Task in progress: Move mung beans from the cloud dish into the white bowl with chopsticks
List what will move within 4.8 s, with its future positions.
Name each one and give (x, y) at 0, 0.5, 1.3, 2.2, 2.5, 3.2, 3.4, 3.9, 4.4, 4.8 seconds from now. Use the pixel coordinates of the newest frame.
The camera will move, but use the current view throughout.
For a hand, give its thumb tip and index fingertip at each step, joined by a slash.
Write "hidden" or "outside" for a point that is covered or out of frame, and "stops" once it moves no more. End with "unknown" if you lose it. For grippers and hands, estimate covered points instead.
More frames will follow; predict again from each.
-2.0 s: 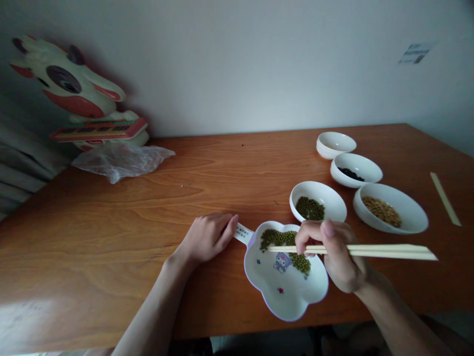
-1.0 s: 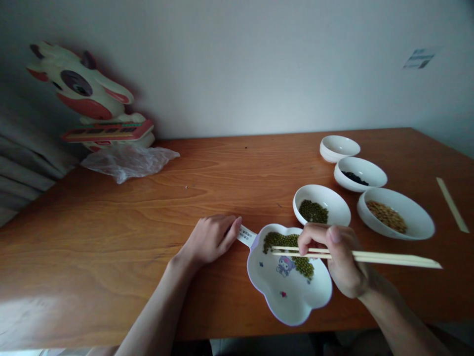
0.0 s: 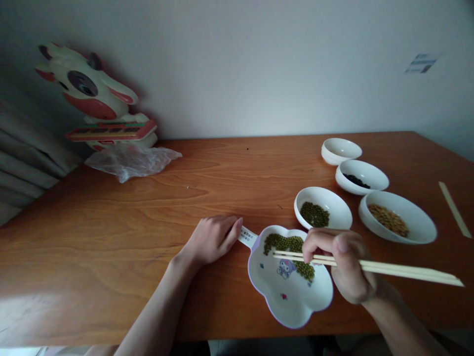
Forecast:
pair of wooden chopsticks: (366, 266) (388, 228) (370, 251) (378, 262) (376, 268) (361, 262) (380, 258) (380, 257) (374, 255) (380, 262)
cloud-shaped dish with purple rim and handle: (290, 275) (290, 275) (290, 275) (276, 287) (275, 285) (272, 272) stops
left hand: (242, 224)/(234, 237) (242, 225)/(234, 237) (243, 223)/(235, 238) (235, 216)/(225, 240) (234, 214)/(224, 237) (231, 208)/(222, 232) (231, 212)/(220, 234) (231, 214)/(223, 233) stops
right hand: (338, 241)/(312, 269) outside/(382, 232) (351, 225)/(320, 255) (338, 232)/(313, 260) (325, 238)/(306, 264) (322, 234)/(307, 256) (342, 228)/(320, 254) (345, 232)/(320, 263) (342, 230)/(322, 267) (345, 234)/(327, 267)

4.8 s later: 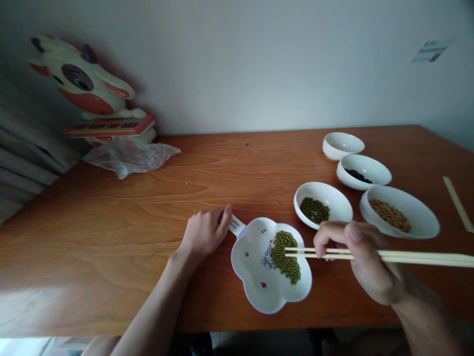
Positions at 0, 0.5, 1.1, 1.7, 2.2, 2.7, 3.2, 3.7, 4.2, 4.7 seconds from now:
pair of wooden chopsticks: (381, 256) (374, 253) (382, 255) (369, 266) (356, 262) (358, 265) (359, 267) (394, 245) (364, 260) (359, 249)
right hand: (345, 228)/(326, 261) (336, 227)/(323, 260) (395, 227)/(343, 259) (344, 237)/(317, 270) (323, 239)/(309, 270) (320, 239)/(305, 270) (322, 239)/(305, 271) (427, 216)/(356, 247) (338, 229)/(307, 252) (324, 221)/(306, 247)

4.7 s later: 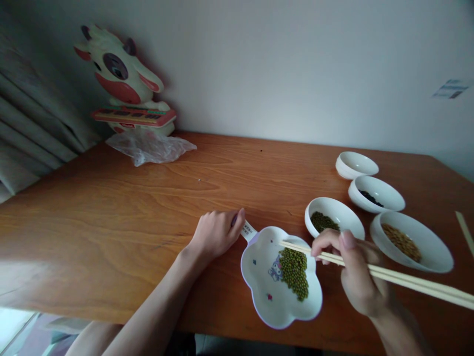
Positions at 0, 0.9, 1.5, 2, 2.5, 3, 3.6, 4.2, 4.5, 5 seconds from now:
pair of wooden chopsticks: (378, 272) (381, 274) (388, 277) (379, 271) (372, 266) (369, 266) (371, 271) (465, 293) outside (472, 292)
cloud-shaped dish with purple rim and handle: (281, 277) (281, 277) (281, 277) (281, 277) (281, 277) (281, 277) (281, 277) (302, 288) (302, 288) (306, 289)
left hand: (245, 213)/(235, 229) (244, 213)/(234, 230) (244, 213)/(234, 230) (245, 213)/(234, 230) (245, 213)/(234, 229) (244, 213)/(234, 230) (244, 214)/(233, 230) (251, 231)/(233, 249) (256, 231)/(242, 245) (264, 241)/(248, 254)
right hand: (342, 238)/(318, 261) (353, 242)/(323, 269) (375, 246)/(330, 270) (356, 240)/(318, 264) (352, 237)/(317, 263) (345, 234)/(315, 261) (343, 236)/(315, 263) (420, 246)/(367, 272) outside/(396, 250) (428, 249)/(383, 270)

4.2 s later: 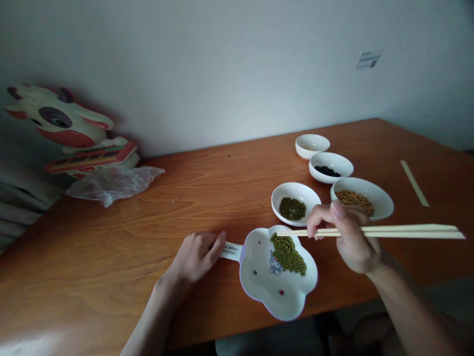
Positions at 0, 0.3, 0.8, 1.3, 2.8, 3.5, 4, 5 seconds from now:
pair of wooden chopsticks: (369, 232) (396, 215) (376, 230) (369, 237) (334, 241) (333, 240) (340, 244) (329, 252)
left hand: (226, 235)/(214, 256) (229, 233)/(220, 250) (239, 239)/(228, 257) (234, 238)/(226, 253) stops
right hand: (335, 205)/(313, 239) (370, 183)/(334, 213) (345, 206)/(325, 233) (346, 214)/(326, 247) (311, 223)/(298, 251) (308, 221)/(296, 250) (323, 223)/(300, 253) (309, 237)/(292, 263)

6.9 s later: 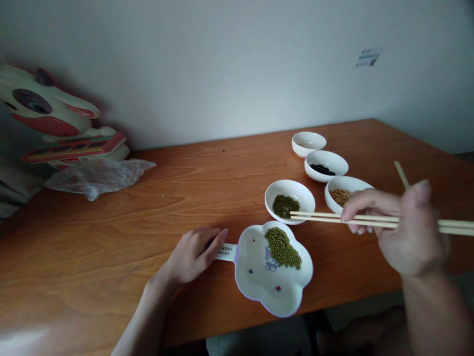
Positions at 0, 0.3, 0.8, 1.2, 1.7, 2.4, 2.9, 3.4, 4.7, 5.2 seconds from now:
pair of wooden chopsticks: (388, 222) (370, 242) (348, 253) (346, 256) (347, 255) (347, 256) (345, 254) (378, 219) (338, 246) (347, 247)
right hand: (411, 188)/(343, 221) (328, 224)/(315, 255) (304, 239)/(308, 269) (302, 242)/(305, 270) (302, 240)/(304, 268) (299, 239)/(306, 267) (299, 238)/(303, 265) (425, 191)/(348, 218) (304, 233)/(299, 261) (313, 232)/(303, 259)

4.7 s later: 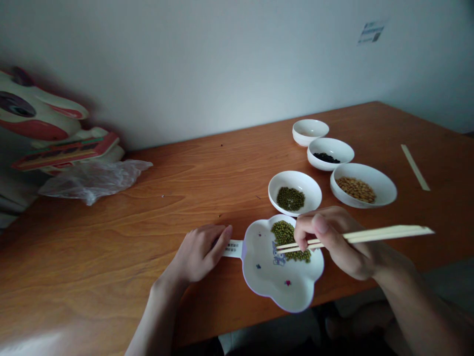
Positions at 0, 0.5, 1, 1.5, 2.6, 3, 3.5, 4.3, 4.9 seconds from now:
pair of wooden chopsticks: (354, 237) (364, 238) (354, 237) (398, 222) (345, 228) (343, 229) (352, 225) (353, 232) (355, 230)
right hand: (316, 225)/(310, 254) (326, 224)/(314, 252) (313, 222)/(309, 251) (408, 193)/(341, 230) (316, 213)/(309, 243) (318, 213)/(310, 246) (368, 195)/(328, 237) (321, 216)/(315, 249) (347, 207)/(325, 243)

